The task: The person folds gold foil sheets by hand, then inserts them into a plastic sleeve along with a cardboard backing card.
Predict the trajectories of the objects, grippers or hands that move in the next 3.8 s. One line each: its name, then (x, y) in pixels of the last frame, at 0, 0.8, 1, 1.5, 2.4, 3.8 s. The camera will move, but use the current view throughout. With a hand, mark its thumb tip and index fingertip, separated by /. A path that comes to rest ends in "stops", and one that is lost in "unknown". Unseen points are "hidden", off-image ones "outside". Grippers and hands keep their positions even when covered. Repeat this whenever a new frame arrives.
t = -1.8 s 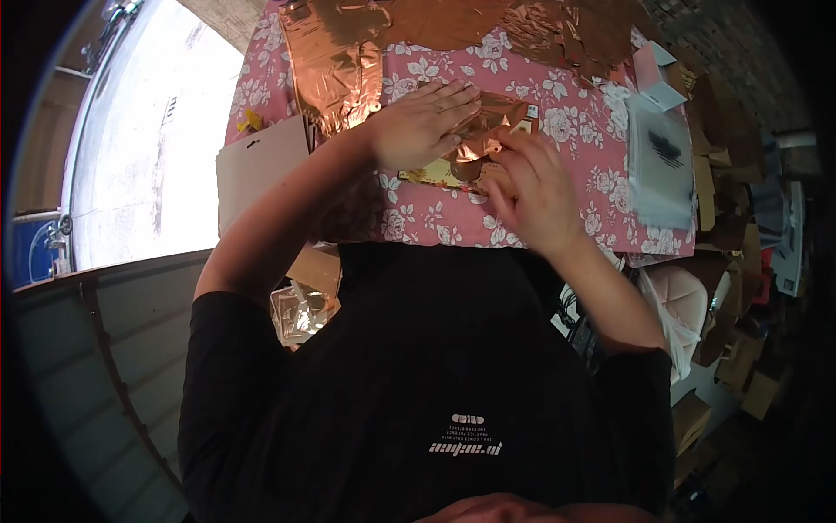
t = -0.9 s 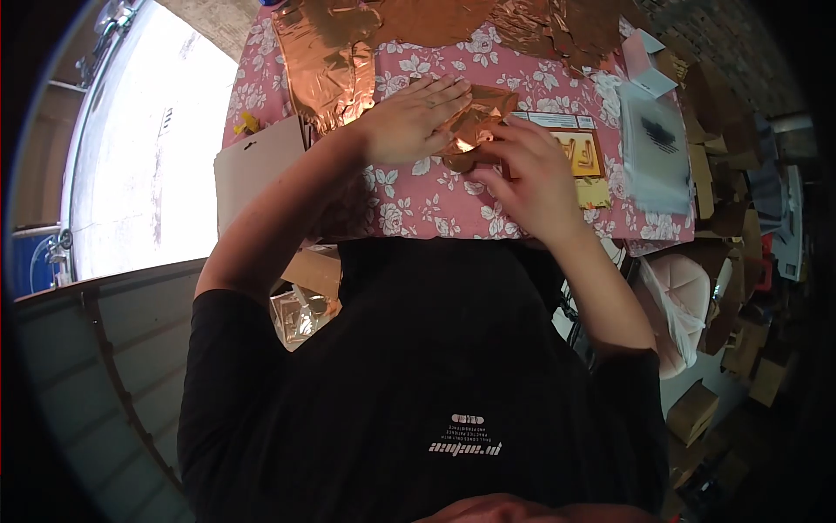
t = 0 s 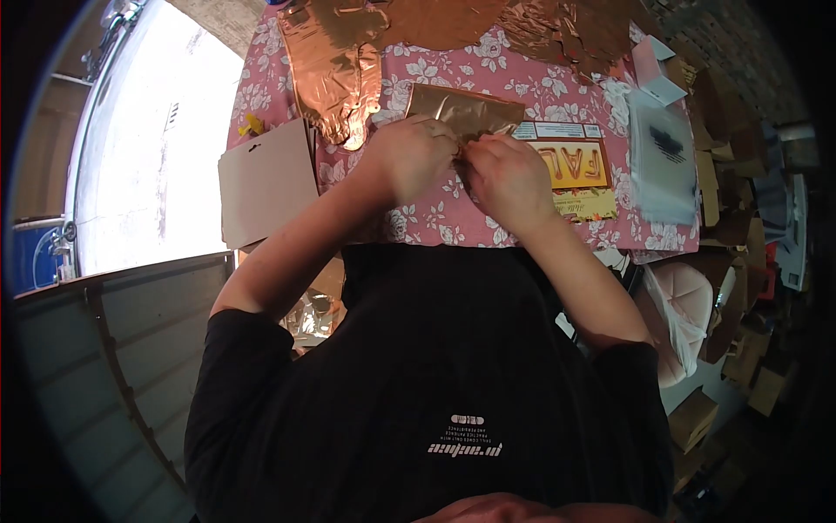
folded gold foil sheet: (465, 120) (467, 129) (467, 130) (445, 123) (462, 127) (467, 130)
left hand: (443, 159)/(446, 150) (457, 183)/(466, 165) (455, 183)/(464, 165) (459, 192)/(461, 163) stops
right hand: (476, 167)/(470, 153) (525, 196)/(537, 162) (543, 170)/(552, 144) (457, 153)/(461, 93) (481, 108)/(478, 56) (611, 93)/(615, 90)

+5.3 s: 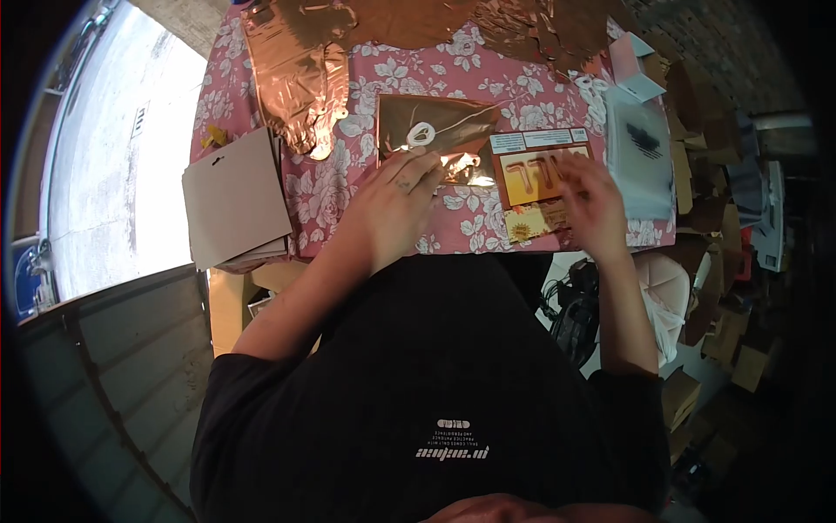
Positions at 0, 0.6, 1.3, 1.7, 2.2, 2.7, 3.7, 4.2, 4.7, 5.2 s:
folded gold foil sheet: (438, 139) (438, 139) (438, 141) (442, 142) hidden hidden (431, 148) (463, 202) (452, 177) (457, 186)
FALL printed backing card: (541, 180) (541, 180) (541, 180) (567, 167) (440, 134) (435, 149) (441, 171) (465, 199) (452, 174) (457, 180)
left hand: (433, 203)/(437, 171) (429, 200)/(437, 171) (430, 200)/(437, 172) (425, 199)/(439, 170) (418, 204)/(423, 188) (427, 212)/(431, 177) (326, 180)/(302, 138) (439, 200)/(441, 172) (429, 183)/(432, 164) (431, 187)/(435, 170)
right hand: (559, 188)/(561, 165) (511, 101)/(512, 94) (553, 208)/(554, 154) (612, 216)/(606, 194) (452, 183)/(440, 155) (452, 211)/(439, 182) (496, 161)/(485, 139) (508, 224)/(505, 212) (489, 224)/(503, 202) (489, 229)/(507, 208)

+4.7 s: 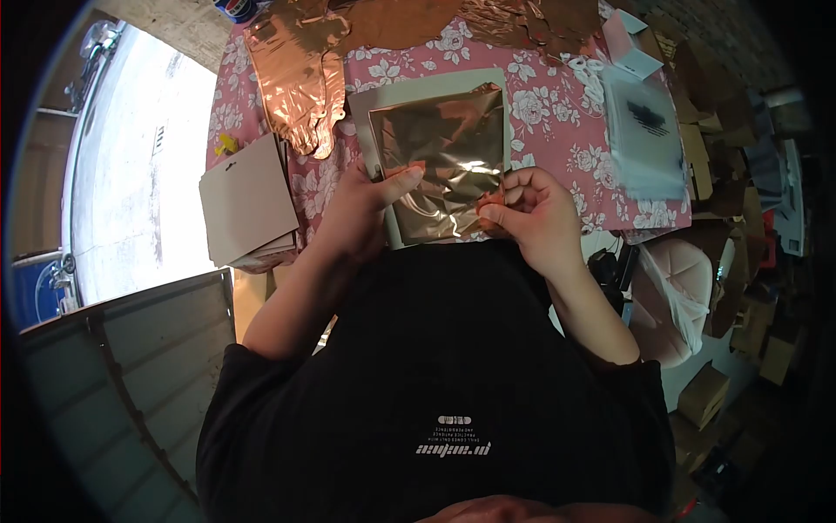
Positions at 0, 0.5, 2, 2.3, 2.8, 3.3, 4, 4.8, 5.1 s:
folded gold foil sheet: (441, 163) (447, 171) (458, 201) (458, 201) (455, 200) (454, 192) (455, 198) (481, 191) (500, 193)
FALL printed backing card: (435, 157) (440, 163) (452, 185) (453, 186) (458, 186) (458, 183) (466, 188) (486, 185) (504, 184)
left hand: (416, 169)/(421, 152) (421, 174)/(426, 158) (430, 197)/(440, 179) (432, 203)/(438, 200) (432, 197)/(441, 193) (429, 181)/(443, 180) (436, 186)/(449, 178) (434, 170)/(449, 179) (453, 184)/(460, 200)
right hand: (483, 207)/(497, 185) (483, 212)/(500, 190) (498, 159)/(492, 164) (509, 155)/(495, 165) (503, 152)/(487, 161) (505, 149)/(503, 150) (512, 156)/(551, 130) (515, 194)/(517, 171) (541, 201)/(539, 183)

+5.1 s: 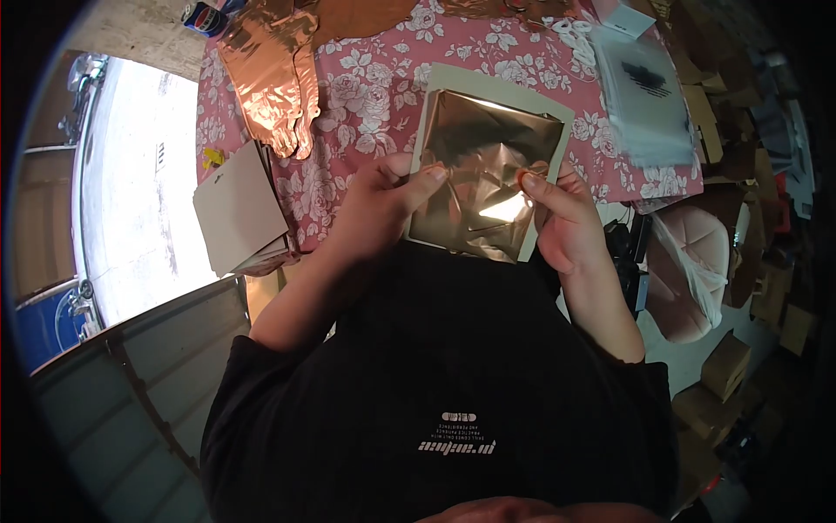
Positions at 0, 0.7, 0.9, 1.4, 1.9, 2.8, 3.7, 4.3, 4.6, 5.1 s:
folded gold foil sheet: (485, 174) (632, 224) (649, 246) (654, 248) (648, 250) (562, 243) (556, 242) (565, 219) stops
FALL printed backing card: (489, 163) (636, 219) (652, 242) (659, 245) (653, 245) (566, 236) (559, 235) (568, 213) stops
clear plastic sleeve: hidden (659, 100) (659, 100) (662, 107) (674, 127) (488, 138) (498, 137) (487, 138) stops
left hand: (433, 170)/(442, 186) (622, 122)/(613, 96) (646, 125)/(658, 102) (644, 129)/(646, 114) (675, 103)/(665, 87) (490, 185)/(485, 160) (486, 178)/(479, 177) (494, 201)/(496, 185) (490, 205)/(497, 185) (488, 213)/(500, 192)
right hand: (530, 178)/(527, 158) (654, 244)/(660, 245) (665, 270)/(668, 259) (673, 270)/(677, 256) (668, 275)/(670, 258) (596, 249)/(594, 236) (590, 243)/(585, 233) (599, 225)/(592, 209) stops

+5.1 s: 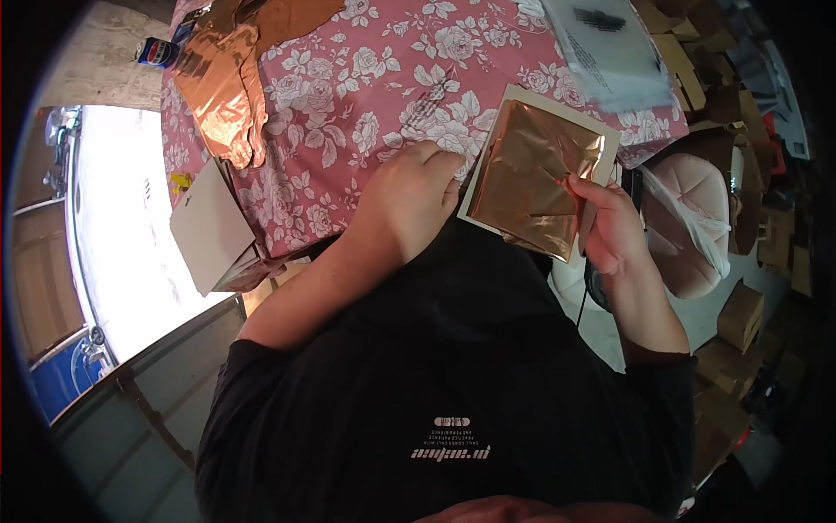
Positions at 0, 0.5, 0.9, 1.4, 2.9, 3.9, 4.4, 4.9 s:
folded gold foil sheet: (538, 178) (540, 176) (537, 178) (533, 175) (509, 162) (495, 155) (504, 139) (488, 108)
FALL printed backing card: (541, 171) (543, 170) (541, 170) (539, 169) (519, 156) (506, 150) (512, 132) (493, 104)
clear plastic sleeve: (432, 109) (431, 111) (428, 110) (427, 109) (414, 104) (399, 95) (400, 81) (375, 70)
left hand: (448, 186)/(456, 161) (450, 192)/(460, 166) (458, 183)/(452, 169) (448, 175)/(453, 161) (433, 171)/(437, 148) (442, 145)/(440, 124) (435, 161)/(433, 152) (334, 155)/(335, 146)
right hand: (575, 178)/(564, 160) (578, 175)/(566, 157) (571, 182)/(565, 161) (569, 174)/(566, 156) (542, 163)/(546, 156) (522, 160)/(524, 148) (534, 144)/(535, 130) (536, 119)/(535, 94)

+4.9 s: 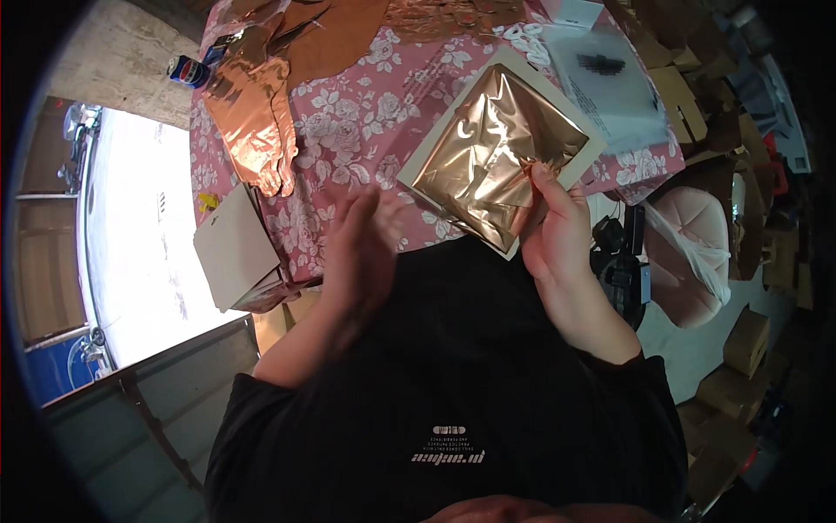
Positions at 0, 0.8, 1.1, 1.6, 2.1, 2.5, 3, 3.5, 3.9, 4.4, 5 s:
folded gold foil sheet: (498, 156) (461, 138) (461, 133) (458, 132) (455, 134) (449, 129) (449, 134) (449, 136) (444, 153) (441, 180) (442, 179)
FALL printed backing card: (502, 152) (461, 136) (462, 132) (460, 131) (461, 133) (451, 129) (452, 135) (452, 138) (448, 155) (449, 176) (455, 179)
clear plastic sleeve: (400, 118) (365, 115) (367, 103) (364, 105) (363, 106) (352, 105) (363, 108) (352, 113) (349, 117) (356, 116) (349, 135)
left hand: (361, 193)/(361, 184) (406, 162)/(415, 143) (414, 172)/(419, 145) (413, 176)/(424, 156) (421, 178)/(426, 148) (407, 172)/(410, 154) (427, 199)/(431, 163) (410, 184)/(414, 150) (407, 182)/(414, 149) (402, 208)/(416, 178) (385, 210)/(397, 178)
right hand: (539, 165)/(538, 142) (462, 199)/(486, 165) (460, 192)/(490, 162) (447, 210)/(485, 168) (449, 202)/(492, 156) (446, 217)/(486, 160) (452, 210)/(484, 161) (471, 196)/(473, 179) (486, 188)/(485, 179) (502, 183)/(497, 175) (500, 188)/(504, 168)

